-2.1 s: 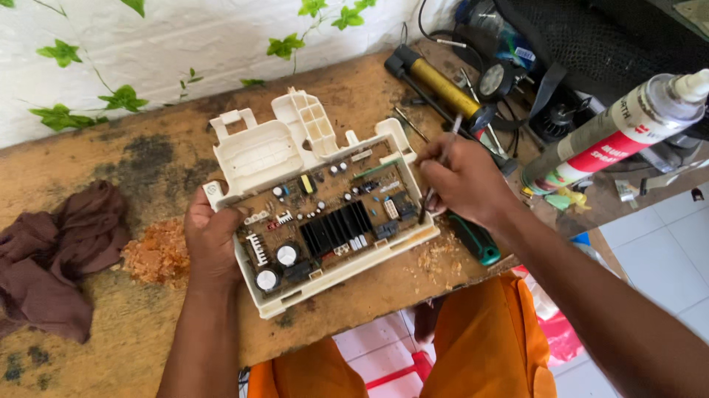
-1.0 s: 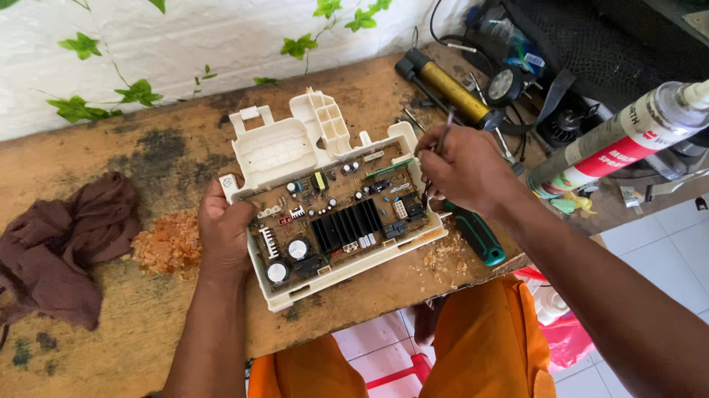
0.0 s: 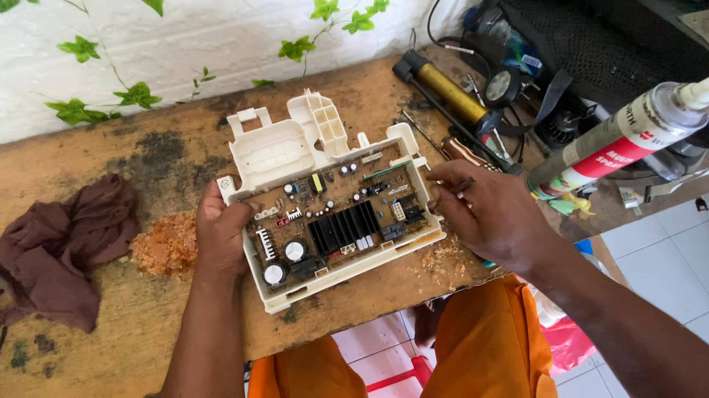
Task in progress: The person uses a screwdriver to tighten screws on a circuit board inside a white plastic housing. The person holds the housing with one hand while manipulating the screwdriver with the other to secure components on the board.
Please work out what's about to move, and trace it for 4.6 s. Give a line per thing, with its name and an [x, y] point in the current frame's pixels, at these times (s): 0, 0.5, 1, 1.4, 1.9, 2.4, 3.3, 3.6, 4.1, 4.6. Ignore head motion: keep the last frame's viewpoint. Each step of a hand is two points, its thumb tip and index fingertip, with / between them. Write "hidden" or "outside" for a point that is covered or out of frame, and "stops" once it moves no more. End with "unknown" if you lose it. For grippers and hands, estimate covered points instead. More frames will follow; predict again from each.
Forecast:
thin metal screwdriver: [449, 193] [453, 190] [462, 191] [453, 187] [442, 163] [464, 217] [451, 212] [458, 225] [456, 216] [463, 213]
right hand: [434, 191]/[429, 177] [437, 185]/[433, 174] [456, 174]/[447, 165] [433, 179]/[423, 159] [424, 168]/[415, 163] [442, 205]/[432, 200] [445, 202]/[432, 200] [449, 220]/[428, 212] [437, 203]/[422, 192] [451, 202]/[441, 198]

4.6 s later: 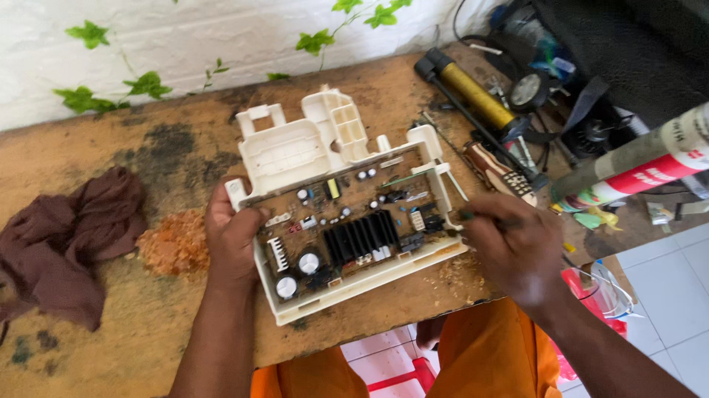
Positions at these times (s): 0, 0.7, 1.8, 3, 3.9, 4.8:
thin metal screwdriver: [485, 224] [504, 213] [490, 213] [463, 172] [498, 228] [454, 205]
right hand: [474, 213]/[463, 207] [483, 191]/[477, 185] [455, 199]/[438, 192] [443, 181]/[429, 184] [488, 205]/[463, 184] [462, 180]/[442, 189]

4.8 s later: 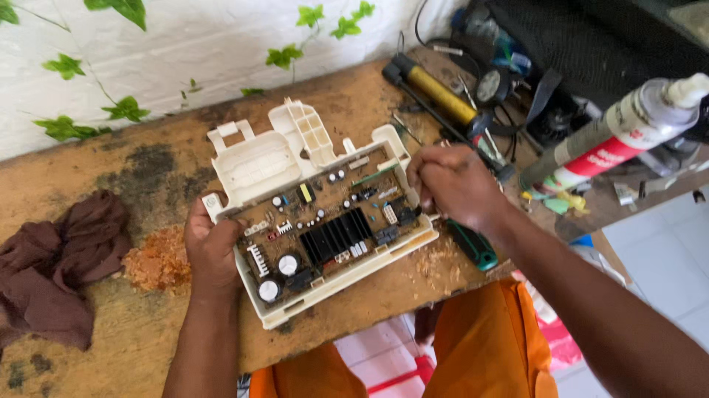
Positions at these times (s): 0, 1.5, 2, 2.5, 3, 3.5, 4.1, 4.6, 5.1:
white plastic housing with circuit board: [321, 223] [323, 216] [329, 213] [327, 213] [329, 211] [332, 216] stops
thin metal screwdriver: [425, 201] [418, 207] [420, 198] [421, 204] [416, 201] [419, 206] [428, 215] [433, 224] [419, 203]
left hand: [244, 224]/[226, 204] [253, 199]/[240, 190] [276, 183]/[250, 186] [274, 178]/[250, 180] [256, 206]/[253, 189] [251, 200]/[252, 189] [255, 200]/[253, 187] [254, 200]/[250, 188] [257, 201]/[258, 188]
right hand: [431, 176]/[412, 187] [457, 152]/[420, 191] [465, 140]/[442, 184] [466, 135]/[445, 182] [465, 134]/[434, 179] [451, 117]/[428, 162] [446, 114]/[433, 165] [512, 166]/[475, 202] [451, 136]/[441, 184]

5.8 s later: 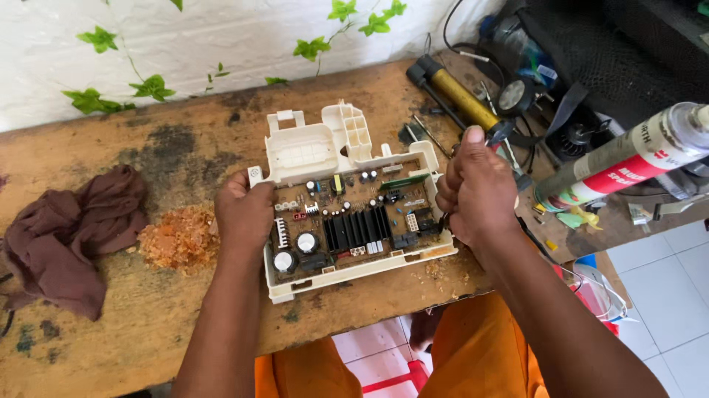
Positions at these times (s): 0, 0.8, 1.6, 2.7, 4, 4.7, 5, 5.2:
thin metal screwdriver: [443, 219] [443, 216] [426, 179] [454, 168] [428, 192] stops
left hand: [274, 188]/[273, 176] [273, 193]/[277, 178] [274, 192]/[279, 175] [273, 199]/[254, 168] [407, 286]/[372, 192] [402, 281]/[371, 199] stops
right hand: [479, 127]/[467, 179] [490, 136]/[467, 191] [472, 89]/[458, 146] [495, 144]/[460, 145] [452, 147]/[441, 154] [443, 84]/[447, 126] [439, 82]/[444, 123] [450, 95]/[452, 131]

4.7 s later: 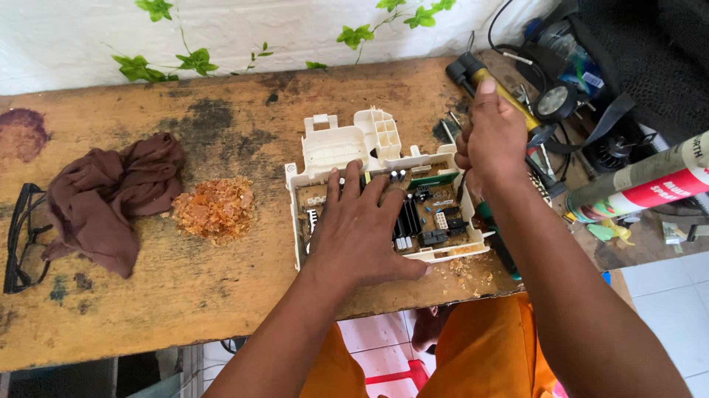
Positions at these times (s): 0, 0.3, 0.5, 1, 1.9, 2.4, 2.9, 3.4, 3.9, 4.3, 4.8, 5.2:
white plastic housing with circuit board: [382, 206] [382, 206] [381, 206] [383, 219] stops
thin metal screwdriver: [463, 184] [464, 186] [465, 189] [471, 209] [460, 196] [465, 202] [469, 216] [460, 197] [466, 207] [468, 214] [467, 192] [472, 235]
left hand: [426, 273]/[402, 189] [425, 274]/[402, 190] [425, 272]/[401, 191] [428, 290]/[402, 213] [432, 290]/[398, 219] [431, 287]/[400, 217] [429, 289]/[400, 217] [429, 286]/[399, 217] [432, 287]/[401, 211] [432, 288]/[401, 215] [432, 284]/[400, 217] [431, 287]/[403, 207]
right hand: [490, 79]/[489, 122] [485, 77]/[485, 120] [496, 91]/[494, 127] [538, 137]/[503, 179] [514, 152]/[495, 189] [522, 104]/[506, 154] [533, 187]/[506, 213] [522, 136]/[501, 177] [515, 103]/[505, 157] [549, 156]/[514, 196] [528, 127]/[501, 168] [559, 163]/[519, 206]

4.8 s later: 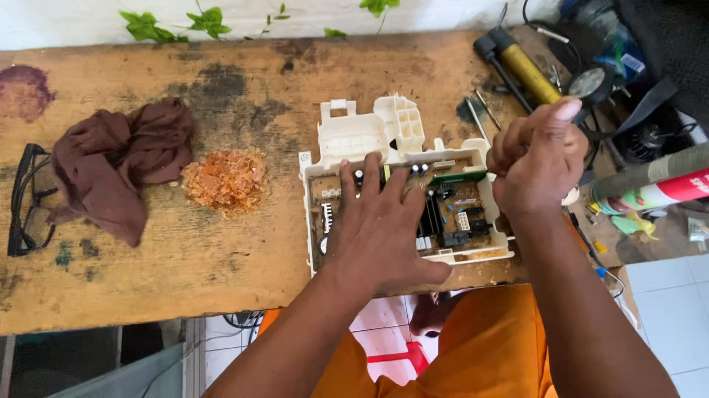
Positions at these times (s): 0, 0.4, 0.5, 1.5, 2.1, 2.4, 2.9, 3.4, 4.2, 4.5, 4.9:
thin metal screwdriver: [493, 178] [496, 223] [515, 206] [481, 186] [486, 195] [488, 197] [489, 192] [490, 202] [487, 195] [490, 201] [492, 203]
left hand: [447, 272]/[416, 201] [445, 275]/[420, 191] [446, 275]/[416, 200] [452, 274]/[417, 198] [451, 273]/[424, 192] [449, 272]/[420, 193] [448, 272]/[420, 194] [448, 275]/[420, 191] [449, 270]/[423, 183] [450, 272]/[424, 184] [451, 273]/[420, 193]
right hand: [570, 109]/[531, 154] [603, 149]/[549, 194] [649, 137]/[577, 182] [542, 121]/[515, 170] [568, 127]/[542, 179] [574, 131]/[548, 182] [547, 93]/[539, 151] [565, 165]/[535, 203] [564, 113]/[539, 171] [571, 124]/[542, 183] [587, 132]/[553, 191]

